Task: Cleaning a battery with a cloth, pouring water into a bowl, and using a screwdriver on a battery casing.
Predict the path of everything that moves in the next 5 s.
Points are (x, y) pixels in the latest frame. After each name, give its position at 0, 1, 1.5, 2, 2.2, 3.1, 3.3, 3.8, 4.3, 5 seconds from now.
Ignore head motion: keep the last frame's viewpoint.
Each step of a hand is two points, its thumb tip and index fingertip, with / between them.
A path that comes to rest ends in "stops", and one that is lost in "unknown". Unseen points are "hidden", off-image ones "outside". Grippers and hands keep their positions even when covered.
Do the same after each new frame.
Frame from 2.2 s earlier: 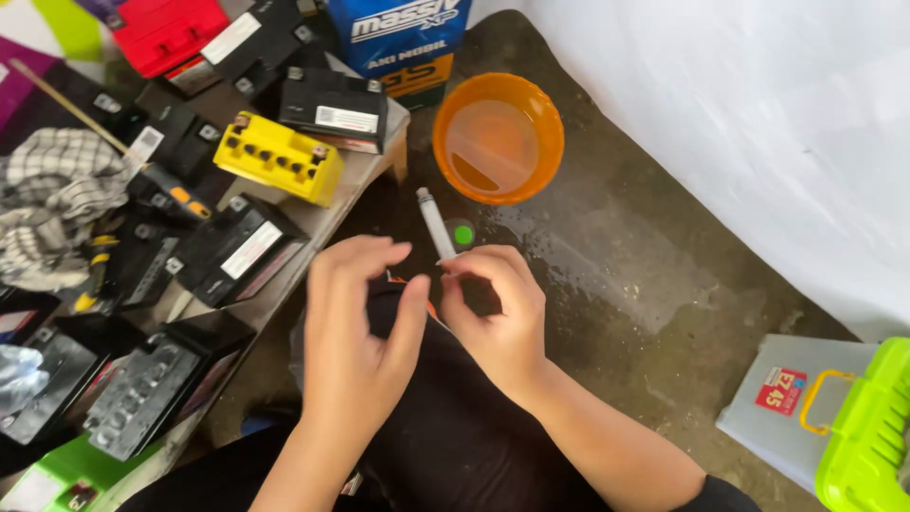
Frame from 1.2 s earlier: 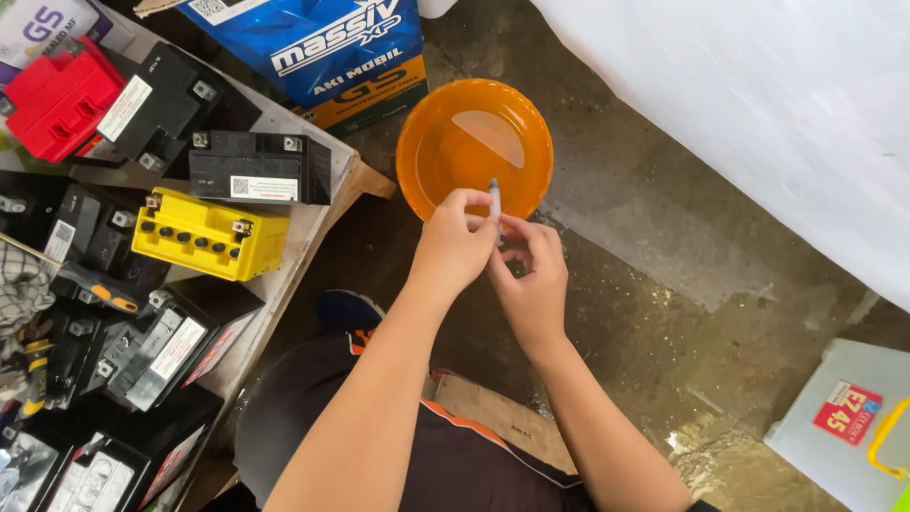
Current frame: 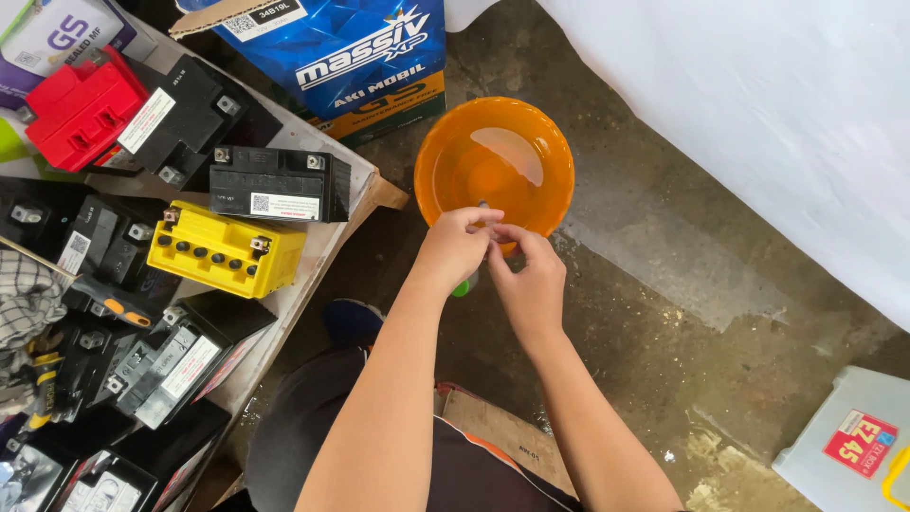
clear plastic syringe: (486, 222) (493, 221) (497, 214) (498, 213) (493, 208) (501, 207) (504, 208) (505, 199) (494, 193) (493, 198)
left hand: (484, 230)/(501, 212) (488, 232)/(508, 214) (491, 225)/(508, 213) (493, 223)/(509, 213) (493, 222)/(507, 212) (497, 212)/(509, 208) (508, 213)/(509, 209) (498, 215)/(508, 207) (497, 215)/(510, 198) (487, 218)/(511, 196)
right hand: (490, 244)/(496, 227) (495, 235)/(498, 225) (498, 226)/(498, 218) (498, 223)/(504, 219) (500, 226)/(505, 220) (510, 213)/(544, 208) (512, 215)/(548, 213) (507, 210)/(547, 209) (494, 211)/(507, 209) (500, 210)/(504, 211)

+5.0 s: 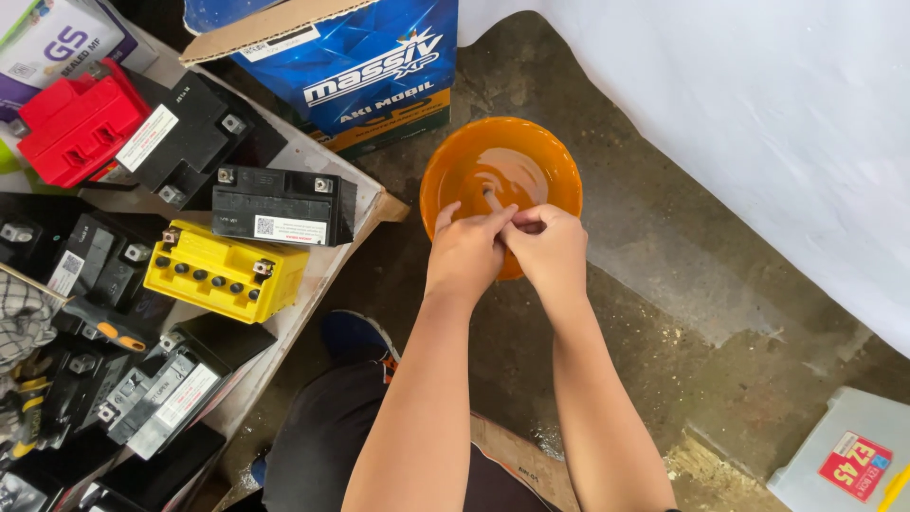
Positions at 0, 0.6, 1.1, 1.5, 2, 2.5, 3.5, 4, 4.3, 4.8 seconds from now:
clear plastic syringe: (498, 209) (498, 216) (495, 209) (492, 209) (494, 217) (496, 216) (494, 213) (371, 308) (179, 493) outside
left hand: (491, 229)/(515, 207) (501, 225)/(520, 212) (493, 228)/(512, 214) (492, 226)/(509, 212) (490, 227)/(504, 213) (488, 227)/(504, 212) (500, 232)/(496, 199) (366, 355)/(368, 305) outside outside
right hand: (506, 221)/(510, 222) (515, 222)/(539, 208) (507, 225)/(536, 208) (507, 227)/(540, 212) (508, 236)/(543, 224) (512, 244)/(549, 236) (505, 284)/(510, 254) (404, 356)/(403, 335) (255, 495)/(232, 471) outside

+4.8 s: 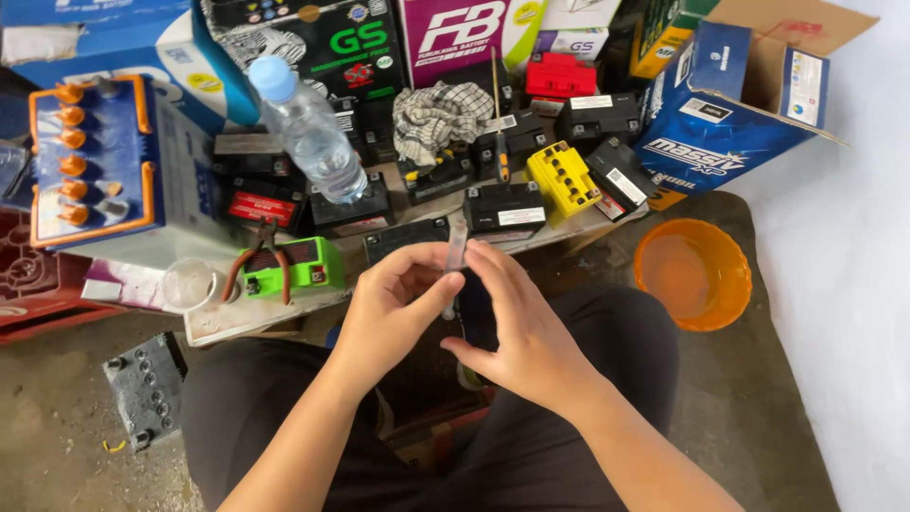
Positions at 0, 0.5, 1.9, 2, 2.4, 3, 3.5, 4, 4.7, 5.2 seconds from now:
clear plastic syringe: (455, 256) (415, 278) (391, 209) (392, 203) (391, 201) (367, 200) (377, 198) stops
checkered cloth: (441, 118) (441, 118) (441, 118) (441, 118) (424, 121) (424, 150) (421, 194) (435, 215) stops
yellow and black pliers: (431, 168) (431, 168) (431, 168) (431, 168) (431, 168) (431, 168) (431, 168) (418, 138) (421, 150) (390, 124)
left hand: (464, 279)/(457, 255) (416, 291)/(416, 251) (398, 227)/(395, 211) (398, 222)/(396, 208) (398, 217)/(397, 204) (379, 209)/(369, 193) (389, 207)/(379, 192) (388, 207)/(381, 195) stops
right hand: (448, 336)/(467, 251) (414, 358)/(393, 278) (493, 146)/(509, 115) (473, 142)/(494, 93) (419, 140)/(440, 96) (431, 157)/(421, 122) (408, 170)/(411, 168) (433, 191)/(427, 137) (441, 162)/(431, 151) (396, 125)/(405, 100)

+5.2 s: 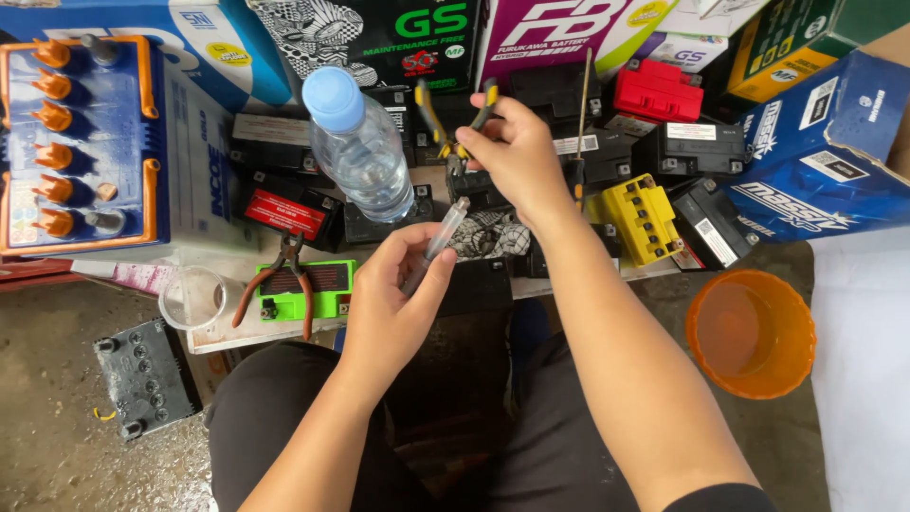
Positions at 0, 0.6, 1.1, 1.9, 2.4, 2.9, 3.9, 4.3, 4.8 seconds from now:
clear plastic syringe: (442, 239) (433, 245) (459, 228) (488, 236) (477, 233) (471, 240) (446, 211) (442, 217) (437, 217)
yellow and black pliers: (454, 134) (407, 118) (411, 124) stops
left hand: (452, 254)/(445, 232) (441, 262)/(435, 239) (462, 251)/(457, 228) (494, 243)/(497, 219) (480, 240)/(480, 208) (477, 245)/(453, 212) (436, 239)/(423, 211) (427, 247)/(421, 215) (424, 247)/(419, 216)
right hand: (459, 133)/(472, 100) (411, 126)/(419, 101) (498, 239)/(495, 198) (512, 308)/(505, 288) (532, 291)/(546, 231) (594, 236)/(621, 182) (522, 215)/(532, 133) (491, 214)/(488, 151) (497, 218)/(487, 157)

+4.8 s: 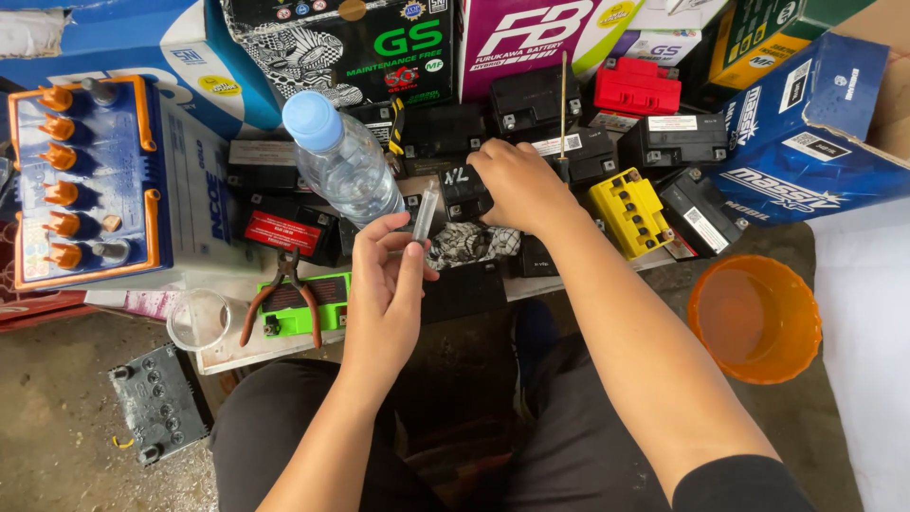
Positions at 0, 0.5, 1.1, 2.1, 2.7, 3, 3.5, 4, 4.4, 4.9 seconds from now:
clear plastic syringe: (424, 222) (413, 248) (378, 257) (446, 250) (433, 247) (429, 247) (391, 221) (389, 213) (379, 215) (365, 233)
black battery marked 7N: (476, 185) (501, 192) (442, 298) (450, 291) stops
orange and black screwdriver: (563, 146) (563, 146) (563, 146) (563, 146) (563, 146) (563, 146) (556, 147) (563, 138) (591, 186) (550, 427)
left hand: (412, 252)/(407, 222) (399, 284)/(377, 244) (362, 300)/(332, 256) (423, 284)/(426, 265) (412, 280)/(390, 242) (413, 278)/(391, 240) (372, 266)/(404, 243) (379, 258)/(407, 238) (372, 254)/(403, 239) (410, 277)/(424, 256)
right hand: (488, 221)/(474, 162) (488, 244)/(490, 153) (441, 352)/(433, 259) (604, 230)/(672, 181) (539, 256)/(546, 218) (724, 203)/(843, 171) (535, 186)/(576, 157) (550, 172)/(591, 141) (597, 227)/(596, 181) (557, 463)/(554, 407)

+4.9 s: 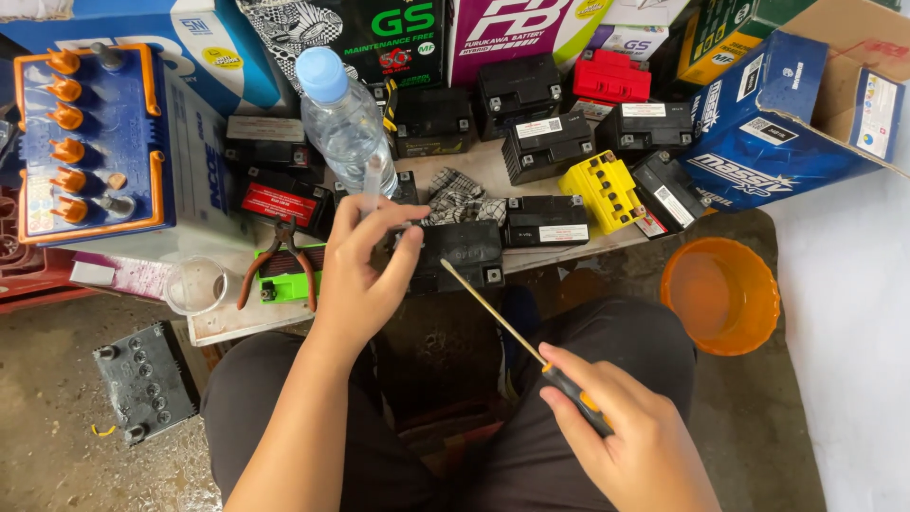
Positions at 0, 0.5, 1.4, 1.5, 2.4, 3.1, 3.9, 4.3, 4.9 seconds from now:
clear plastic syringe: (371, 189) (395, 196) stops
orange and black screwdriver: (543, 363) (569, 362) (546, 356) (547, 356) (548, 349) (541, 346) (538, 348) (526, 346) (521, 343)
left hand: (412, 231)/(425, 213) (433, 246)/(441, 216) (435, 243)/(443, 214) (437, 244)/(444, 213) (435, 239)/(445, 210) stops
right hand: (549, 399)/(546, 348) (588, 394)/(576, 359) (546, 384)/(549, 345) (546, 383)/(548, 343) (538, 368)/(540, 322) (538, 362)/(535, 322) (534, 364)/(534, 321) (520, 364)/(521, 320) (514, 359)/(516, 316)

